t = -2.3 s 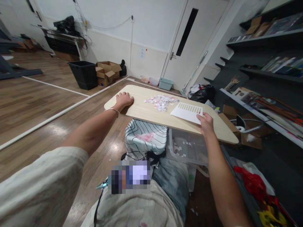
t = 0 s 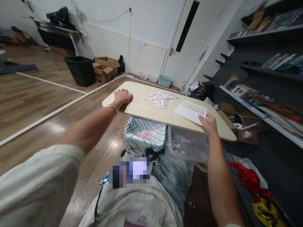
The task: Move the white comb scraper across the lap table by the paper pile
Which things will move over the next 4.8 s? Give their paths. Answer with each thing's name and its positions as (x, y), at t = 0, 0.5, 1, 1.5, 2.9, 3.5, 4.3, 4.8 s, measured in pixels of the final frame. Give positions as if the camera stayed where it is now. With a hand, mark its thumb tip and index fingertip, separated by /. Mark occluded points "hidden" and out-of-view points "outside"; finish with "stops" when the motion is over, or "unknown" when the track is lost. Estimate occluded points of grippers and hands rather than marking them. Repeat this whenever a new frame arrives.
right hand: (195, 115)/(202, 115) (193, 116)/(199, 115) (193, 115)/(200, 116) (197, 114)/(203, 114) (201, 118)/(202, 116) (198, 115)/(203, 114) (203, 117)/(203, 114) (200, 117)/(201, 115)

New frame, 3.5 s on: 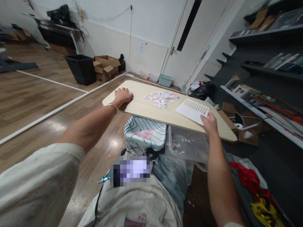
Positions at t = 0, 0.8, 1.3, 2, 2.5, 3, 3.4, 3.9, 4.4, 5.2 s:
white slotted comb scraper: (193, 112) (194, 114) (192, 116) (193, 113) (195, 116) (192, 114) (195, 108) (192, 111) (189, 113) (181, 112)
right hand: (198, 115)/(203, 114) (203, 116)/(204, 114) (201, 117)/(201, 115) (201, 114)/(203, 113) (203, 116)/(204, 114) (201, 114)/(203, 113) (200, 111)/(206, 111) (198, 113)/(203, 112) (196, 115)/(201, 114) (187, 115)/(191, 113)

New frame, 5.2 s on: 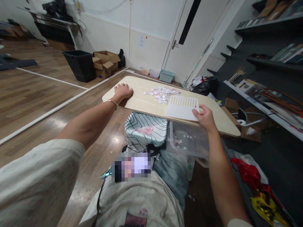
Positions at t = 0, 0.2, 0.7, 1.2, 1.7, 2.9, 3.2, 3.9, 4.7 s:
white slotted comb scraper: (183, 108) (178, 112) (196, 104) (198, 108) (198, 107) (197, 107) (196, 107) (192, 112) (193, 117)
right hand: (189, 111)/(193, 108) (185, 112)/(188, 110) (205, 105)/(206, 105) (206, 108)/(208, 108) (207, 106)/(208, 108) (207, 106)/(209, 109) (204, 107)/(207, 109) (200, 111)/(201, 111) (201, 114)/(202, 112)

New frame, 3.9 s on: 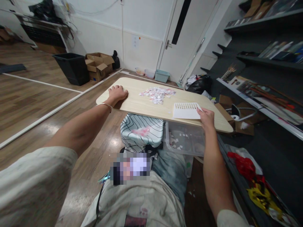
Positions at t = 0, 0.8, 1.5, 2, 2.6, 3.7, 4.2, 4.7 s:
white slotted comb scraper: (187, 110) (188, 116) (185, 108) (188, 114) (188, 107) (187, 109) (190, 103) (182, 92)
right hand: (194, 109)/(196, 109) (195, 112)/(196, 110) (191, 108)/(195, 107) (193, 110)/(195, 109) (194, 105)/(197, 107) (194, 108)/(197, 109) (193, 108)/(200, 108) (184, 98)/(188, 95)

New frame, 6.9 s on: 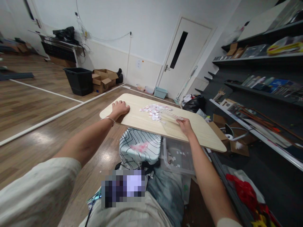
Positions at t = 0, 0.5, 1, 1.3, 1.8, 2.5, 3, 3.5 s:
white slotted comb scraper: (171, 117) (179, 116) (172, 119) (176, 120) (168, 118) (181, 119) (177, 119) (185, 121)
right hand: (174, 120)/(176, 120) (185, 119)/(185, 119) (178, 121)/(180, 121) (184, 121)/(185, 121) (176, 122)/(178, 122) (187, 120)/(189, 122) (185, 121)/(186, 121) (191, 115)/(197, 122)

